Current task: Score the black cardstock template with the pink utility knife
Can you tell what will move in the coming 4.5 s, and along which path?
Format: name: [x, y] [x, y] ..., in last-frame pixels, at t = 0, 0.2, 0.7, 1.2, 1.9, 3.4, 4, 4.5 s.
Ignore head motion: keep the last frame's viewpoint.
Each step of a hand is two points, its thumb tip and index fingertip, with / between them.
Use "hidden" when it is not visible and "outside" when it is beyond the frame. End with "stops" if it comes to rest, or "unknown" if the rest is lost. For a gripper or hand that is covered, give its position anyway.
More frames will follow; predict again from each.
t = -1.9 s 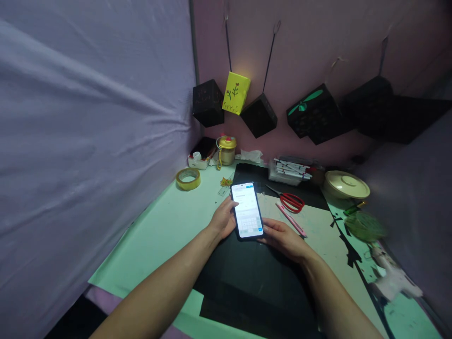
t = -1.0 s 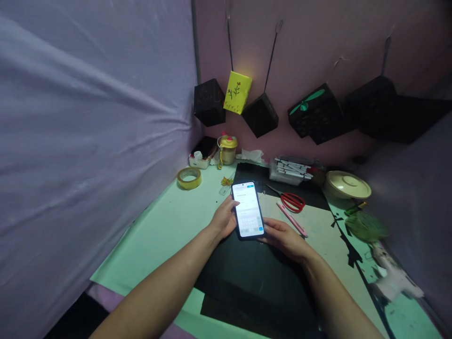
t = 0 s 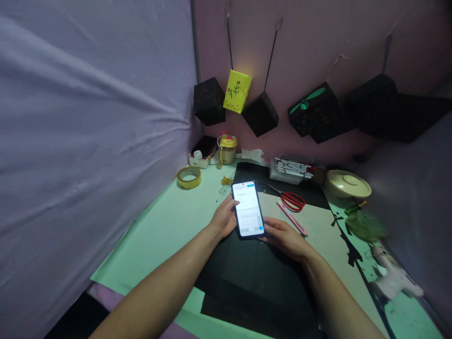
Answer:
black smartphone: [248, 208] [248, 209] [248, 209] [248, 209] [247, 209] [327, 226] stops
left hand: [242, 204]/[242, 193] [241, 204]/[242, 194] [242, 204]/[242, 194] [241, 204]/[242, 194] [239, 199]/[241, 194] [241, 195]/[250, 194] [253, 203]/[258, 202] [285, 251]/[290, 236]
right hand: [263, 226]/[253, 219] [263, 226]/[253, 219] [263, 225]/[253, 219] [263, 226]/[253, 219] [263, 226]/[253, 219] [341, 244]/[334, 241] [351, 253]/[345, 248] [362, 256]/[355, 248]

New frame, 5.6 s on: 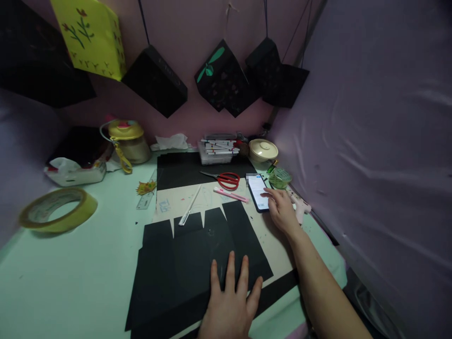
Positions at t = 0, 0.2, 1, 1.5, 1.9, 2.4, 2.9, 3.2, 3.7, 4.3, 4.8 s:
right hand: [270, 199]/[263, 189] [269, 200]/[262, 190] [270, 199]/[262, 189] [270, 199]/[262, 189] [270, 198]/[263, 189] [270, 199]/[263, 191] [269, 200]/[261, 191] [271, 199]/[263, 190] [285, 197]/[277, 189] [282, 201]/[275, 199] [281, 203]/[274, 202]

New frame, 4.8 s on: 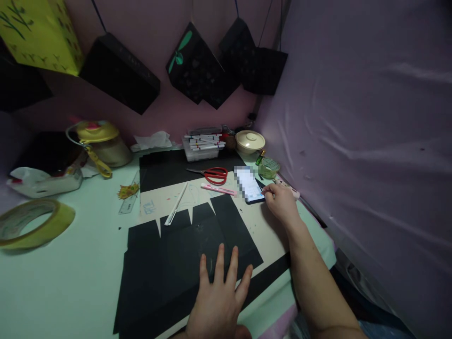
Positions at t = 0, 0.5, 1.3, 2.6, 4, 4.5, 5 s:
right hand: [269, 193]/[262, 193] [260, 179]/[248, 173] [275, 189]/[265, 180] [273, 190]/[263, 183] [261, 182]/[248, 172] [265, 182]/[252, 170] [274, 205]/[262, 198]

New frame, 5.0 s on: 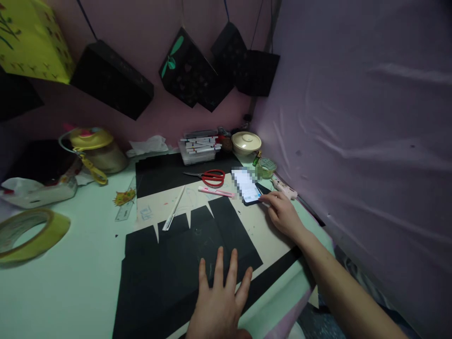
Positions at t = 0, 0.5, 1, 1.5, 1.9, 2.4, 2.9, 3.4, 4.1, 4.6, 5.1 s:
left hand: [252, 334]/[255, 269] [243, 332]/[253, 269] [259, 335]/[252, 268] [262, 336]/[254, 268] unknown
right hand: [273, 206]/[260, 199] [270, 205]/[258, 197] [274, 199]/[262, 190] [261, 196]/[251, 186] [266, 193]/[257, 181] [263, 178]/[256, 167] [265, 182]/[257, 174] [264, 186]/[254, 180] [264, 188]/[253, 185] [261, 190]/[248, 180] [261, 191]/[249, 187]

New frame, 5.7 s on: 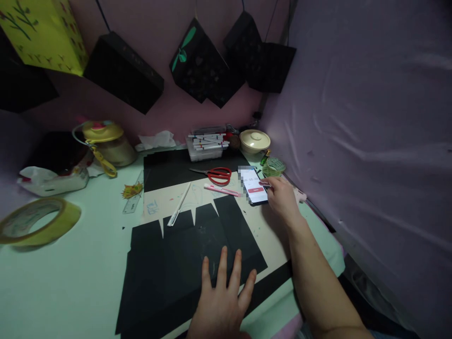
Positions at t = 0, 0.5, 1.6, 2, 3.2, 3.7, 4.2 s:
left hand: [261, 337]/[258, 271] [261, 338]/[257, 270] [259, 338]/[257, 271] [253, 334]/[257, 271] [250, 332]/[257, 271] [252, 334]/[257, 270] [248, 332]/[256, 269]
right hand: [271, 188]/[259, 182] [275, 186]/[265, 176] [249, 197]/[264, 175] [251, 199]/[264, 175] [248, 198]/[264, 175] stops

